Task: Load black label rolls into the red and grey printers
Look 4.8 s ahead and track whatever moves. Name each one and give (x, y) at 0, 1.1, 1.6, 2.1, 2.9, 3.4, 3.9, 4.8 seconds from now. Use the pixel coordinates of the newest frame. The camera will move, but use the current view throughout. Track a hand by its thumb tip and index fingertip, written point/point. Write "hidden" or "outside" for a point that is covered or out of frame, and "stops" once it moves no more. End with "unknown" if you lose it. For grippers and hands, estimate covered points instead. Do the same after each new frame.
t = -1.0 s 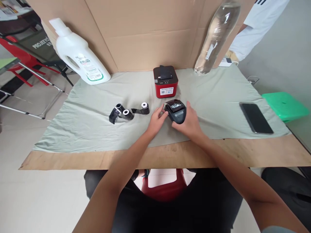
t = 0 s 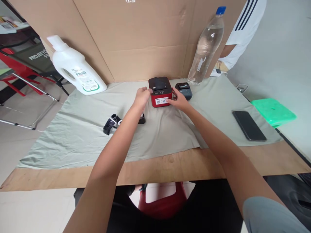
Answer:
red and black label printer: (160, 92) (169, 124) (169, 125) (169, 125) (169, 125) (169, 125) (168, 126) (169, 129)
left hand: (153, 94)/(152, 90) (157, 148)/(156, 131) (152, 154)/(150, 157) (150, 158)/(149, 160) (151, 131)/(151, 118) (157, 131)/(153, 110) (159, 127)/(165, 130) (163, 126)/(166, 121)
right hand: (166, 101)/(171, 87) (183, 143)/(185, 126) (202, 146)/(200, 151) (198, 153)/(199, 152) (186, 130)/(182, 117) (177, 141)/(181, 115) (190, 125)/(183, 112) (188, 122)/(182, 114)

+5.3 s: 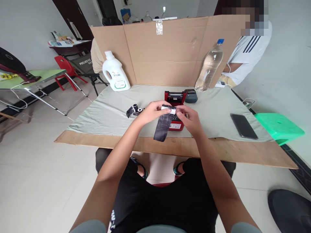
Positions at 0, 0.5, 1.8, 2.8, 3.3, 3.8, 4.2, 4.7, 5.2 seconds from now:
black label roll: (168, 110) (167, 107) (160, 119) (152, 117) (151, 116) (153, 117) (155, 99) (149, 103) hidden
black label roll: (139, 111) (139, 111) (139, 111) (139, 111) (139, 111) (139, 111) (139, 111) (139, 111) (131, 113)
left hand: (172, 110)/(172, 109) (168, 110)/(167, 103) (160, 127)/(158, 110) (154, 126)/(148, 107) (153, 123)/(146, 104) (157, 122)/(153, 107) (149, 117)/(140, 103) (140, 118)/(139, 111) (129, 115)/(128, 113)
right hand: (177, 111)/(175, 110) (169, 110)/(168, 106) (157, 116)/(158, 108) (153, 115)/(160, 119) (155, 114)/(161, 118) (152, 115)/(156, 118) (150, 104)/(150, 96) (149, 106)/(148, 102) unknown

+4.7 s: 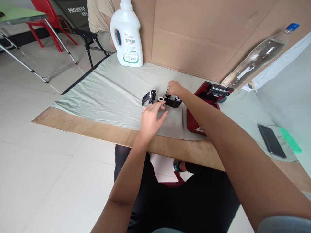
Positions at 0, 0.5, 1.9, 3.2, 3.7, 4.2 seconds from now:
red and black label printer: (203, 111) (203, 111) (210, 113) (212, 114) (216, 118) (213, 118)
black label roll: (161, 102) (156, 104) (212, 109) (215, 117) hidden hidden
left hand: (166, 112)/(166, 103) (152, 106)/(151, 102) (206, 119)/(213, 113) (211, 121)/(214, 121) (212, 113)/(211, 101) (199, 114)/(205, 103)

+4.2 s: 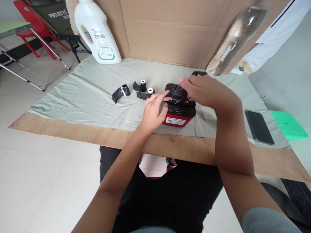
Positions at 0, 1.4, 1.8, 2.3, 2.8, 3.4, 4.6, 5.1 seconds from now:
grey portable label printer: (199, 74) (202, 77) (197, 81) (180, 102) (180, 107) stops
red and black label printer: (179, 106) (176, 70) stops
left hand: (165, 104)/(170, 92) (173, 78)/(166, 62) (169, 112)/(173, 100) (171, 121)/(173, 108) (169, 111)/(174, 102) (169, 111)/(173, 103) (172, 113)/(183, 109) (169, 115)/(181, 111)

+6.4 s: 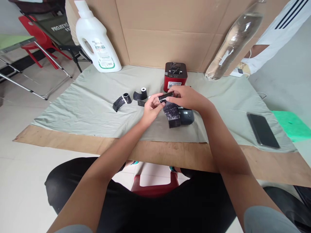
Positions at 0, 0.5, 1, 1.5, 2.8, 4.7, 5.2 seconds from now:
grey portable label printer: (185, 116) (185, 116) (185, 116) (185, 116) (177, 104) (182, 111) (183, 112)
black label roll: (143, 93) (143, 93) (143, 93) (143, 93) (143, 93) (181, 106) hidden
black label roll: (166, 97) (163, 95) (162, 96) (160, 96) (145, 89) (150, 86) (150, 86)
left hand: (167, 103)/(164, 96) (163, 100)/(161, 95) (163, 99)/(159, 95) (162, 97)/(159, 96) (176, 119)/(172, 119) (175, 125)/(185, 119) (178, 124)/(188, 116)
right hand: (168, 100)/(170, 100) (165, 97)/(164, 95) (163, 96)/(163, 95) (162, 97)/(161, 94) (143, 94)/(144, 93) (184, 104)/(182, 103) (188, 103)/(185, 99)

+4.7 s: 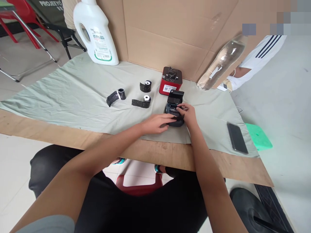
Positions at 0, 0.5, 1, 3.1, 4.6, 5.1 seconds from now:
grey portable label printer: (174, 114) (175, 115) (176, 115) (194, 89) stops
red and black label printer: (171, 81) (171, 81) (171, 81) (177, 81) (172, 107) (174, 107)
left hand: (167, 125)/(177, 121) (170, 125)/(179, 119) (160, 119)/(164, 121) (164, 92)/(172, 76) (156, 110)/(167, 102) (163, 110)/(169, 105)
right hand: (177, 108)/(175, 106) (180, 107)/(178, 103) (179, 111)/(183, 98) (173, 92)/(185, 80) (179, 112)/(180, 102) unknown

